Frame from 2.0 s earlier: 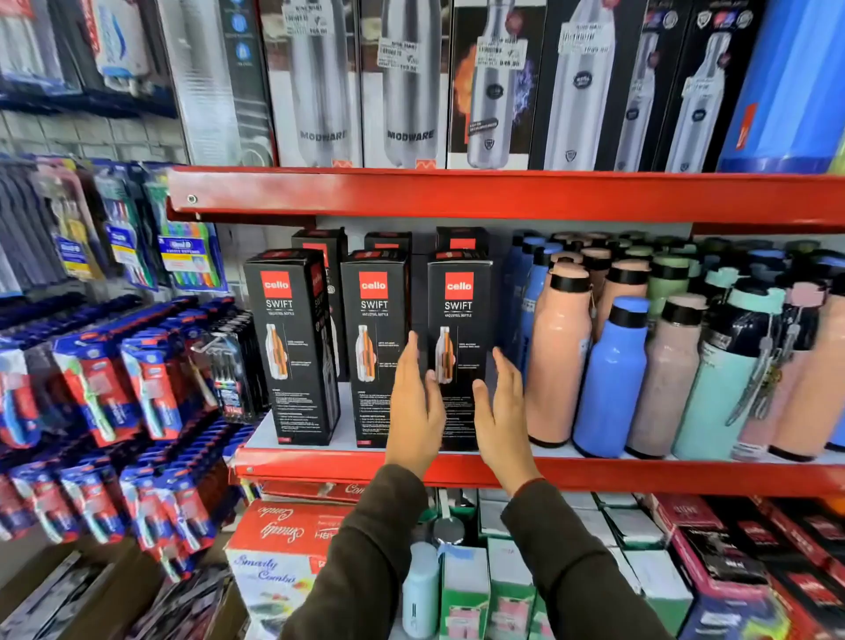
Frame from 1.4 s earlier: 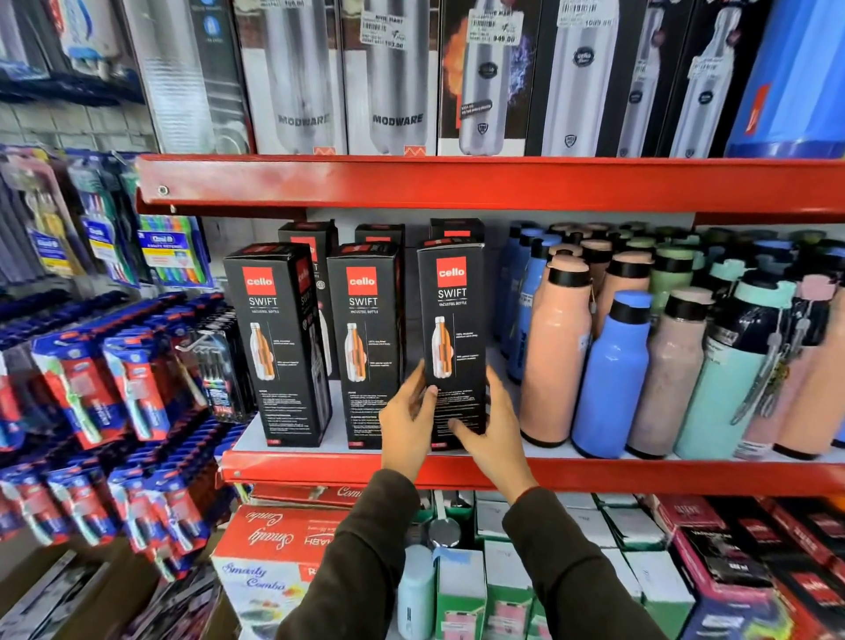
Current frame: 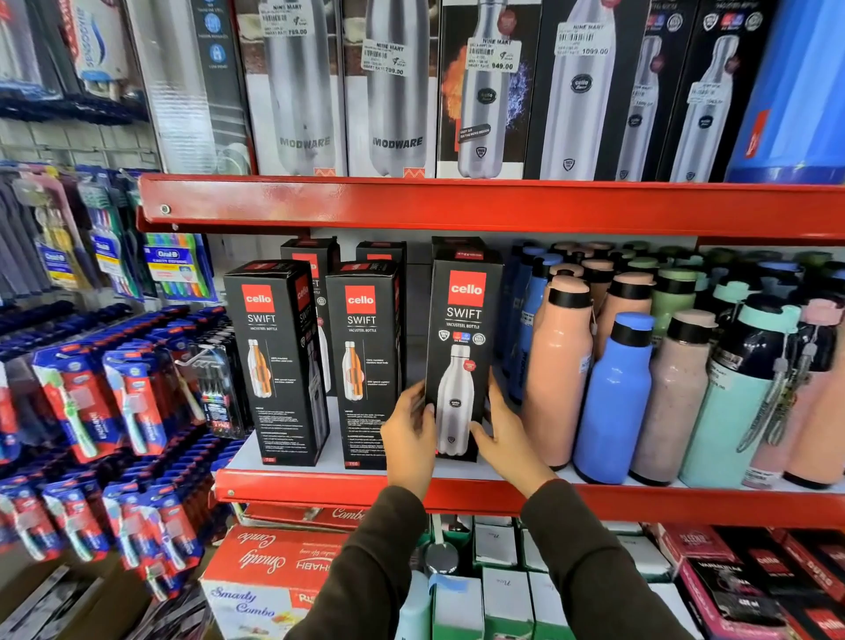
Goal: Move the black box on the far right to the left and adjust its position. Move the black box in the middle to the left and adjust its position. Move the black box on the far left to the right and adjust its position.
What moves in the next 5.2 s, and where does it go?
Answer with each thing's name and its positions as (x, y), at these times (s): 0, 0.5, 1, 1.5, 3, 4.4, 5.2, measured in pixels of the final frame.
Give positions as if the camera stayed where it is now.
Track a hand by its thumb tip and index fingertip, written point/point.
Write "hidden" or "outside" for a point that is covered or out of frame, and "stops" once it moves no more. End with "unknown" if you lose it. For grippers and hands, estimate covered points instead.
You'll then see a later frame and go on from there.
left hand: (427, 410)/(423, 385) (432, 418)/(426, 396) (429, 421)/(421, 391) (348, 408)/(329, 379) (333, 408)/(328, 388) (325, 423)/(325, 401) (257, 408)/(259, 393)
right hand: (469, 422)/(481, 362) (476, 432)/(482, 373) (481, 427)/(489, 398) (398, 421)/(408, 388) (366, 426)/(398, 376) (379, 432)/(382, 412) (298, 441)/(312, 394)

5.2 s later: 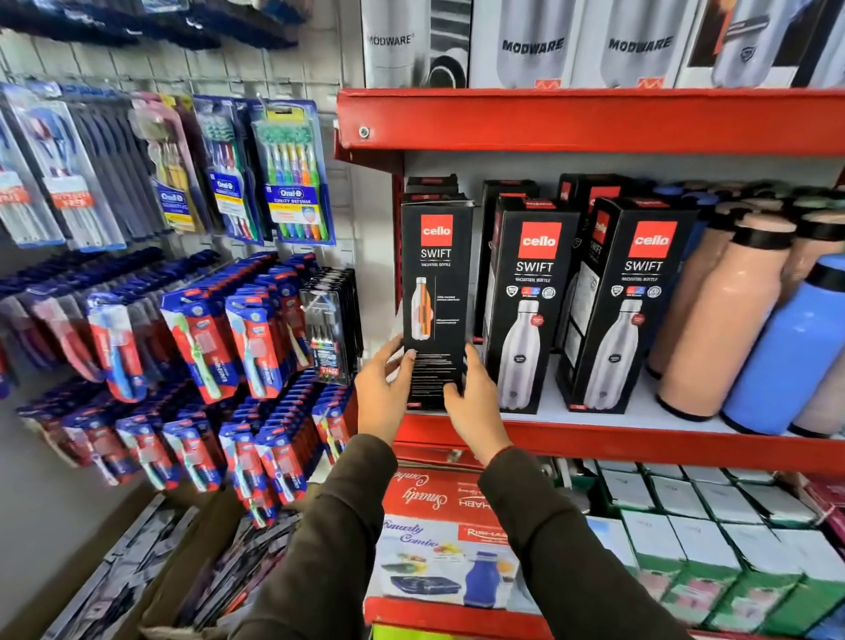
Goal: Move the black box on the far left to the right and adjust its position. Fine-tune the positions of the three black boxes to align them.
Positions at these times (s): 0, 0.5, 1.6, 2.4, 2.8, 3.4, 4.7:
left hand: (411, 353)/(405, 338) (407, 345)/(401, 336) (399, 353)/(391, 338) (396, 357)/(394, 348) (395, 367)/(394, 358) (437, 366)/(439, 346) (498, 364)/(480, 346)
right hand: (452, 386)/(459, 340) (405, 380)/(448, 330) (441, 382)/(453, 328) (451, 364)/(454, 340) (453, 378)/(456, 353) (526, 369)/(527, 344) (547, 375)/(545, 356)

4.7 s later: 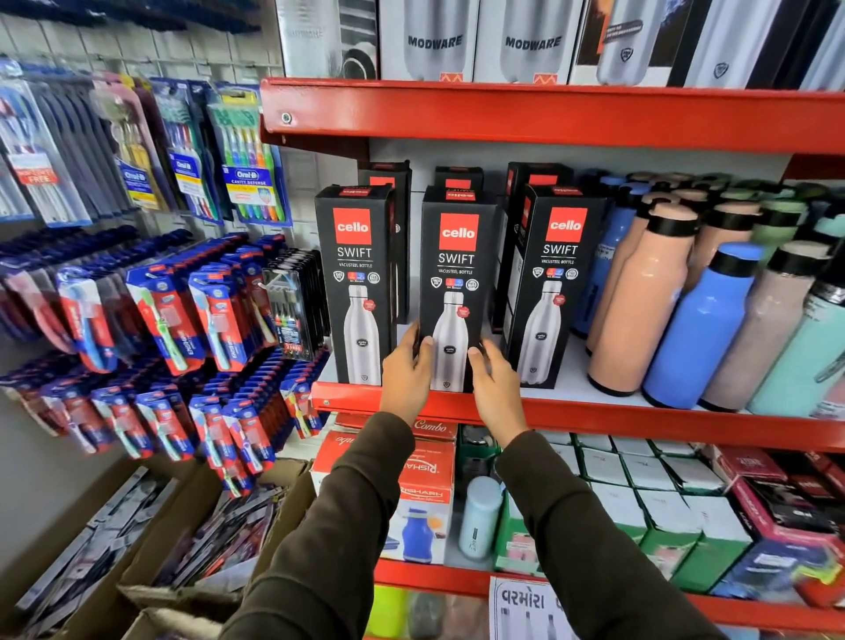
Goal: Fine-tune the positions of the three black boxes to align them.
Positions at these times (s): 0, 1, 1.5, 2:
left hand: (428, 338)/(417, 323) (524, 336)/(503, 319) (513, 340)/(506, 330) (519, 351)/(511, 344)
right hand: (472, 349)/(476, 332) (562, 342)/(567, 326) (562, 345)/(566, 331) (567, 359)/(568, 343)

